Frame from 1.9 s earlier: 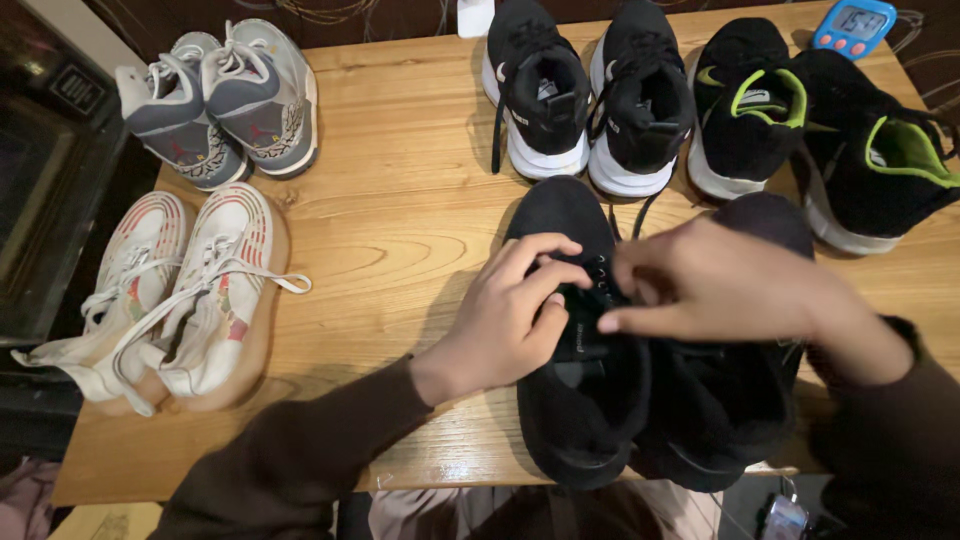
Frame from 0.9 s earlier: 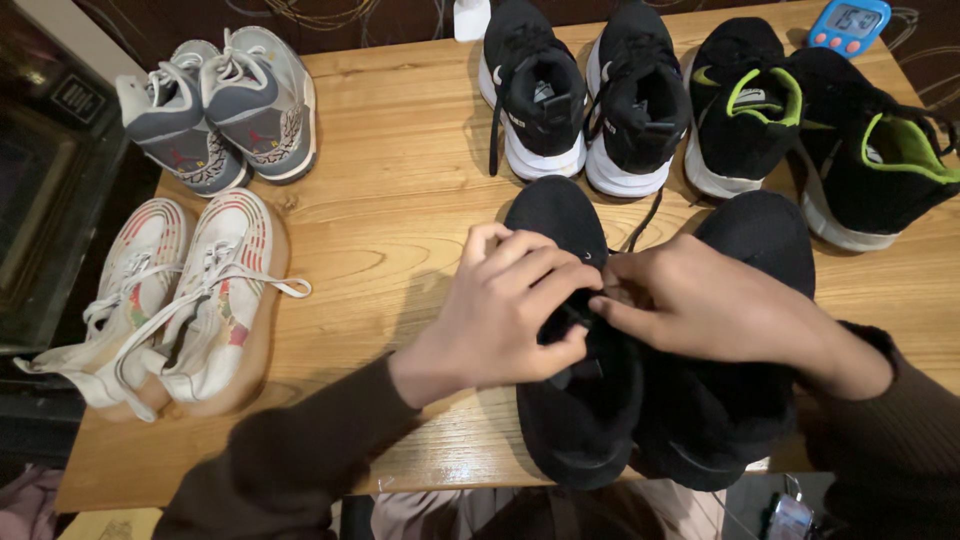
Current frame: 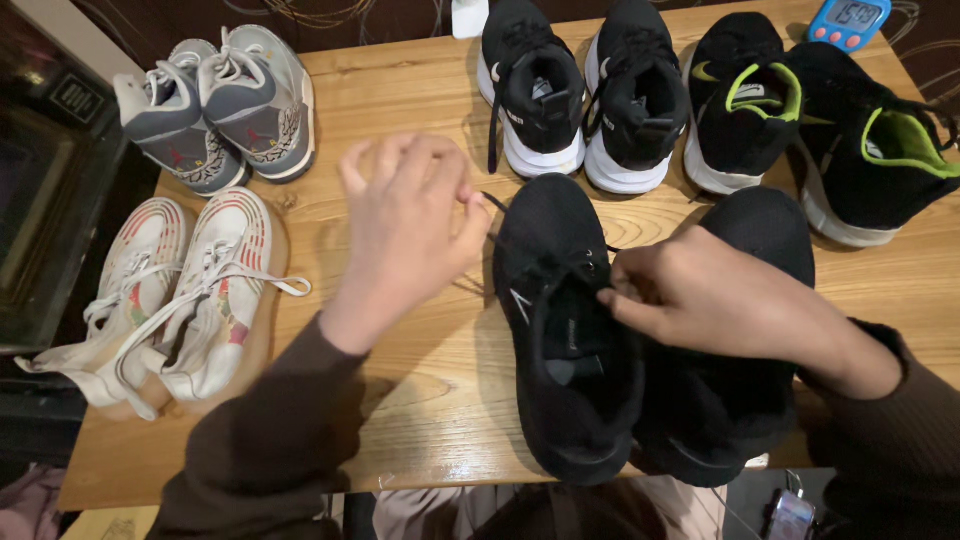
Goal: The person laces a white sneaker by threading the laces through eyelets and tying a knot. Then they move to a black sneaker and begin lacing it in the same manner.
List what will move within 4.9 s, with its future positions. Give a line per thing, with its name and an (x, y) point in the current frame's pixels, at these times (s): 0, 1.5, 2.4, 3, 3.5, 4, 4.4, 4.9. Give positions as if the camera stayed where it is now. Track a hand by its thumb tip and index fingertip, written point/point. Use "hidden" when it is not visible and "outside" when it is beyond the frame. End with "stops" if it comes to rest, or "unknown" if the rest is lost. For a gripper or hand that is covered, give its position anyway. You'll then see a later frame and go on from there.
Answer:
black shoelace: (518, 233) (463, 252) (563, 272) (590, 267) (598, 273) (625, 274) (635, 281) (640, 262)
left hand: (484, 198)/(466, 186) (436, 164)/(427, 132) (548, 281)/(531, 278) (540, 288)/(527, 282) (541, 286)/(528, 283) (539, 287)/(526, 284) (534, 289)/(519, 284) (530, 293)/(510, 287)
right hand: (602, 306)/(618, 293) (599, 305)/(609, 264) (604, 313)/(575, 284) (583, 307)/(594, 288) (603, 286)/(603, 274) (664, 261)/(652, 270) (678, 283)/(675, 293) (685, 227)/(684, 243)

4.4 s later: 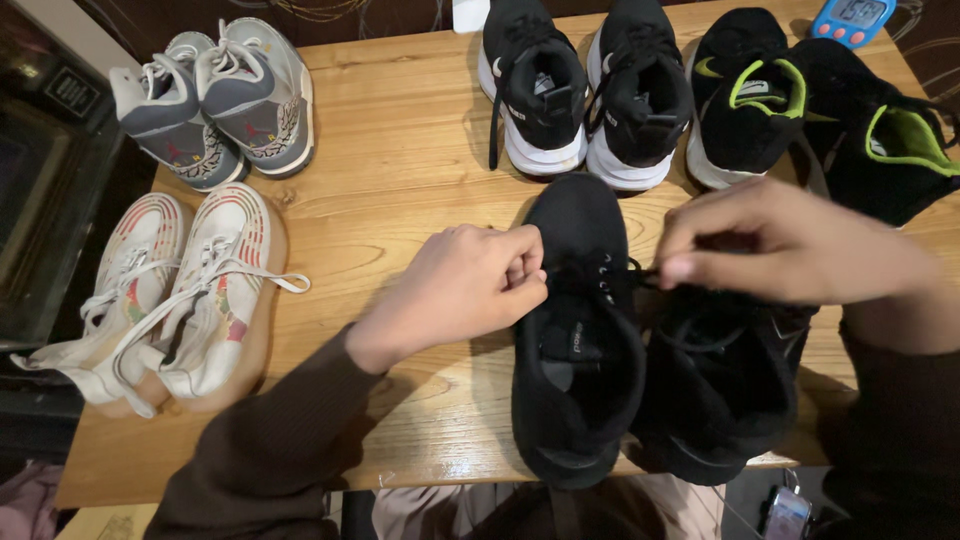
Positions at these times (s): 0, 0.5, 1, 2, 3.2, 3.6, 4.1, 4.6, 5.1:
black shoelace: (638, 274) (641, 256) (651, 218) (586, 246) (537, 241) (514, 222) (585, 246) (499, 244) (443, 195)
left hand: (536, 282)/(521, 278) (532, 286)/(512, 281) (530, 287)/(509, 284) (551, 287)/(562, 256) (533, 240)/(537, 217) (485, 197)/(512, 202) (560, 279)/(574, 243) (491, 206)/(481, 201) (383, 144)/(375, 146)
right hand: (681, 276)/(677, 286) (688, 220)/(687, 236) (742, 178)/(751, 188) (582, 301)/(599, 263) (606, 300)/(594, 255) (608, 299)/(601, 258) (608, 303)/(598, 259) (611, 297)/(600, 259) (610, 296)/(608, 259)

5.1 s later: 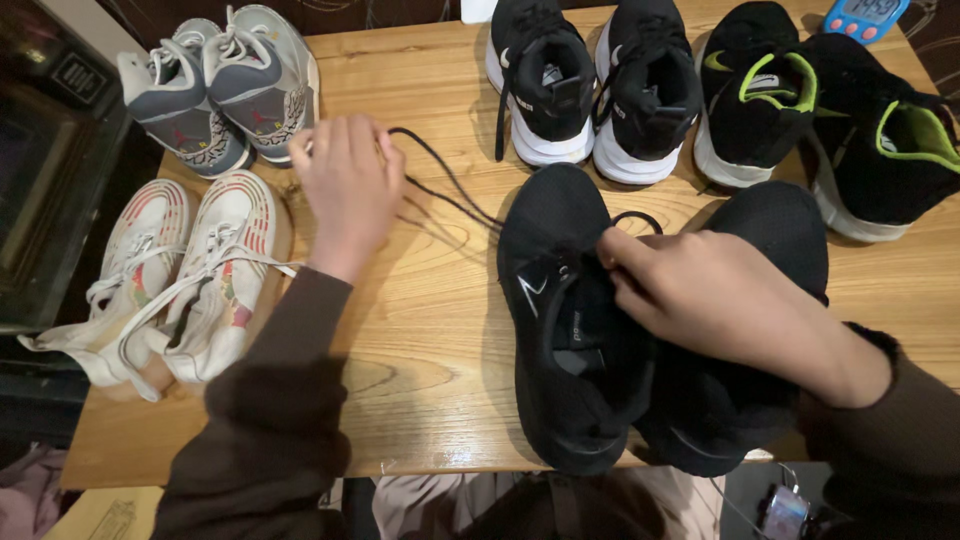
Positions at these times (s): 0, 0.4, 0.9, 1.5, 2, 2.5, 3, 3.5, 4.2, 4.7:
black shoelace: (447, 187) (459, 221) (459, 221) (487, 231) (496, 230) (586, 249) (607, 256) (630, 267) (658, 238) (681, 217)
left hand: (387, 136)/(379, 138) (559, 283)/(571, 236) (539, 277)/(559, 260) (526, 266)/(540, 262) stops
right hand: (613, 291)/(611, 254) (588, 293)/(597, 254) (611, 294)/(579, 235) (611, 309)/(574, 259) (612, 321)/(585, 288) (596, 279)/(608, 260) (629, 249)/(616, 241) (637, 252)/(636, 267) (775, 242)/(752, 259) (854, 186)/(789, 203)

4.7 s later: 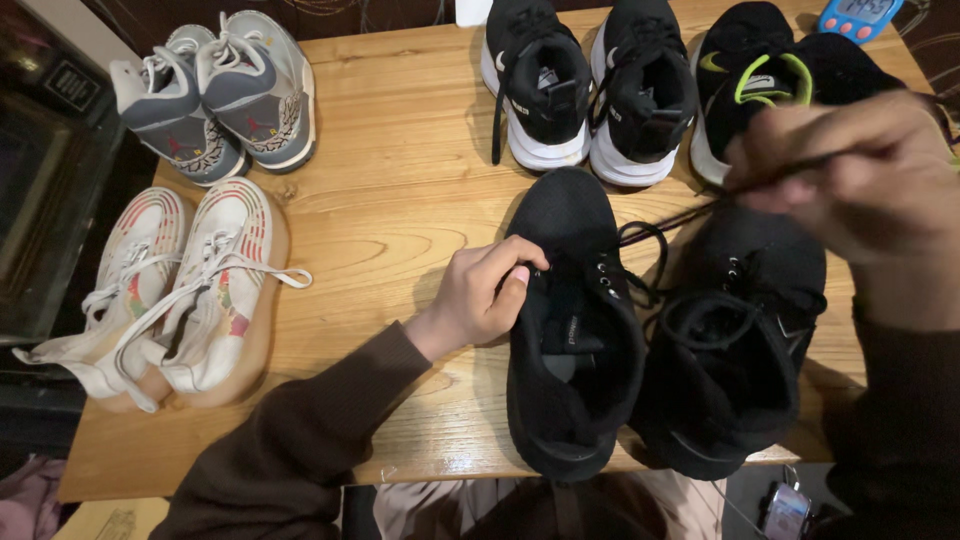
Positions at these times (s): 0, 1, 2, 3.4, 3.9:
black shoelace: (682, 219) (637, 261) (521, 213) (508, 204) (434, 196)
left hand: (519, 267)/(536, 264) (541, 272)/(543, 261) (487, 201)/(499, 219) (476, 192)/(482, 184) (518, 225)/(532, 210)
right hand: (849, 183)/(785, 201) (703, 206)/(699, 182) (647, 288)/(622, 252) (638, 282)/(616, 252) (628, 278)/(602, 250)

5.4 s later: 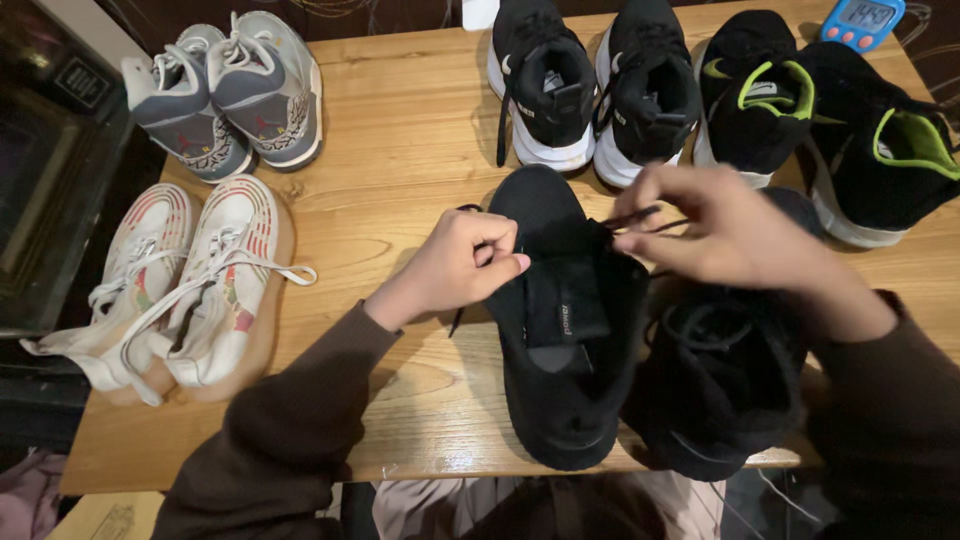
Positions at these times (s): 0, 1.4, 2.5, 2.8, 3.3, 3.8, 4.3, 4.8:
black shoelace: (615, 226) (387, 175) (483, 240) (438, 174) (440, 185) stops
left hand: (522, 260)/(476, 260) (264, 117)/(286, 130) (489, 192)/(483, 195) (379, 135)/(376, 129) (523, 264)/(518, 251) (516, 265)/(512, 236) (491, 218)/(485, 207) (409, 155)/(402, 129)
right hand: (633, 244)/(658, 227) (641, 269)/(617, 242) (625, 272)/(608, 245) (629, 272)/(608, 242) (617, 243)/(605, 246) (610, 265)/(577, 240) (604, 274)/(558, 251) (602, 267)/(554, 244)

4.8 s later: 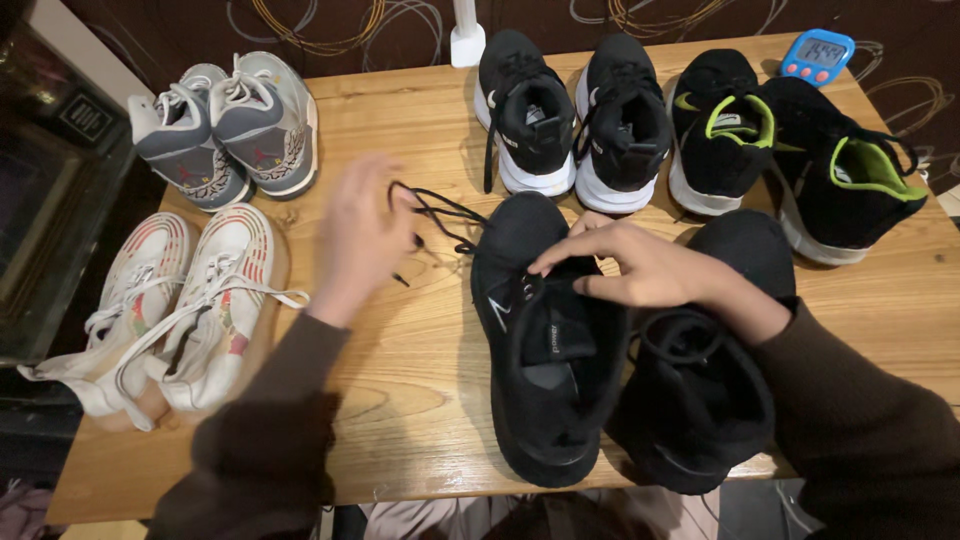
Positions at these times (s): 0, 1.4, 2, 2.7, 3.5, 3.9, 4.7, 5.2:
black shoelace: (435, 219) (393, 245) (447, 237) (384, 246) (408, 239) (412, 237) (441, 233) (442, 234)
left hand: (403, 189)/(396, 166) (515, 277)/(512, 260) (423, 220)/(421, 219) (508, 277)/(498, 265) (389, 272)/(402, 263) (404, 277)/(412, 272) (509, 269)/(507, 250) (515, 273)/(508, 253)
right hand: (585, 291)/(539, 269) (591, 292)/(544, 272) (592, 290)/(545, 271) (591, 291)/(542, 272) (583, 290)/(537, 271) (565, 256)/(550, 251) (553, 269)/(541, 259) (549, 271)/(536, 255)

